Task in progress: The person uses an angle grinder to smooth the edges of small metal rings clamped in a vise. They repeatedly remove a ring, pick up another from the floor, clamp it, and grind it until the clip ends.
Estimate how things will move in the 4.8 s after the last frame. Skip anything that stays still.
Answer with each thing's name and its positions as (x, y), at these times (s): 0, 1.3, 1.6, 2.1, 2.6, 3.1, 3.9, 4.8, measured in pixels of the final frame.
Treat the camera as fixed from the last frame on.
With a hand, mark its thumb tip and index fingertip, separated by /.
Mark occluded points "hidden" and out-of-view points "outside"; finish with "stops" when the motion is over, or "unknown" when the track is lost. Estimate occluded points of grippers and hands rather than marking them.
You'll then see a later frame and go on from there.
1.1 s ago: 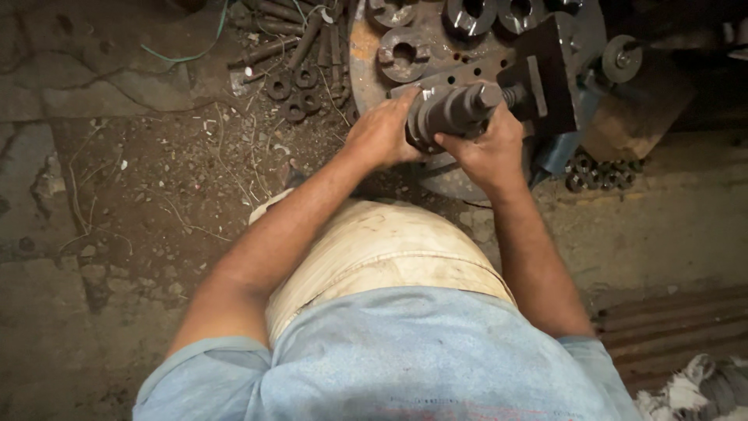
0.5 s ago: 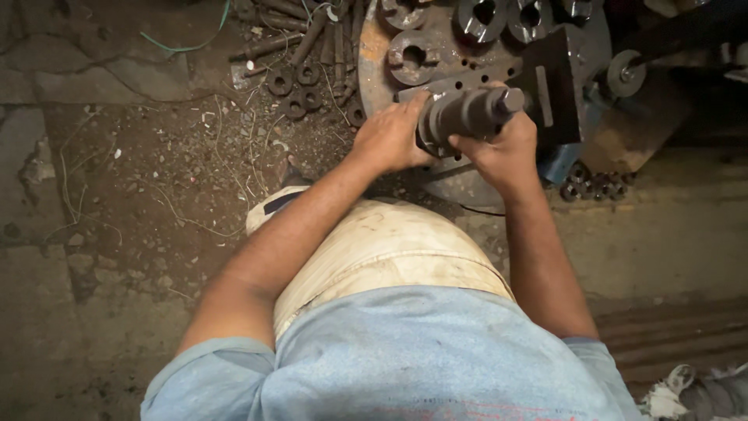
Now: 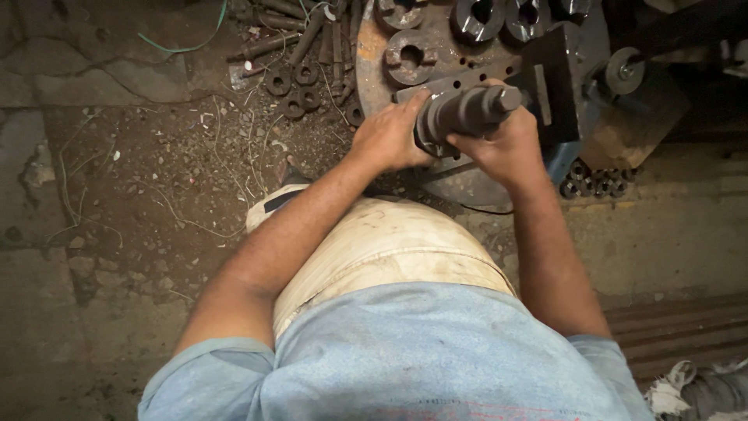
stepped cylindrical metal shaft: (471, 112) (477, 139) (476, 148) (482, 165) (481, 177) (482, 171) (509, 182) (521, 176)
thick slotted metal ring: (429, 123) (439, 118) (446, 116) (451, 122) (451, 123) (452, 123) (435, 128) (435, 126)
left hand: (433, 163)/(423, 86) (425, 160)/(422, 88) (425, 161)/(421, 87) (428, 163)/(424, 91) (435, 170)/(426, 92) (431, 169)/(425, 92) (420, 171)/(416, 95) (417, 126)/(406, 114)
right hand: (447, 139)/(474, 91) (453, 164)/(483, 114) (453, 170)/(482, 124) (456, 185)/(483, 139) (455, 194)/(485, 150) (455, 189)/(489, 143) (489, 176)/(521, 164) (467, 123)/(447, 131)

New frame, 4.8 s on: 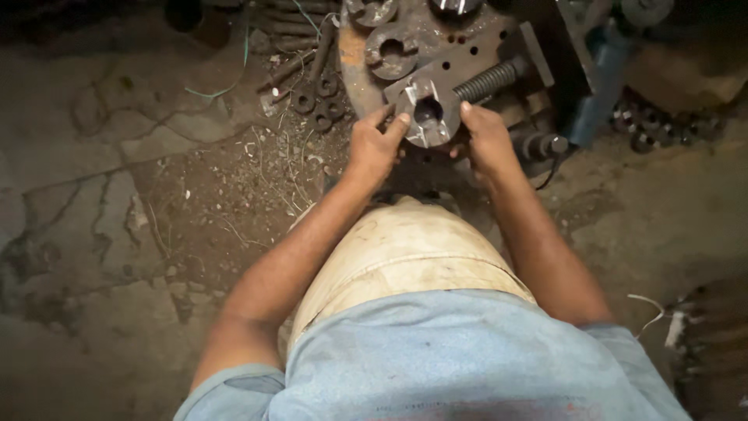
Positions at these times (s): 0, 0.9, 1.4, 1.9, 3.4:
thick slotted metal ring: (428, 112) (463, 152) (456, 147) (514, 71) (558, 35)
left hand: (409, 117)/(400, 106) (418, 146)/(439, 127) (417, 145)/(444, 134) (431, 110)/(430, 79) (353, 101)/(349, 80)
right hand: (463, 101)/(444, 114) (493, 166)/(501, 162) (464, 164)/(491, 150) (536, 81)/(561, 67) (624, 97)/(665, 67)

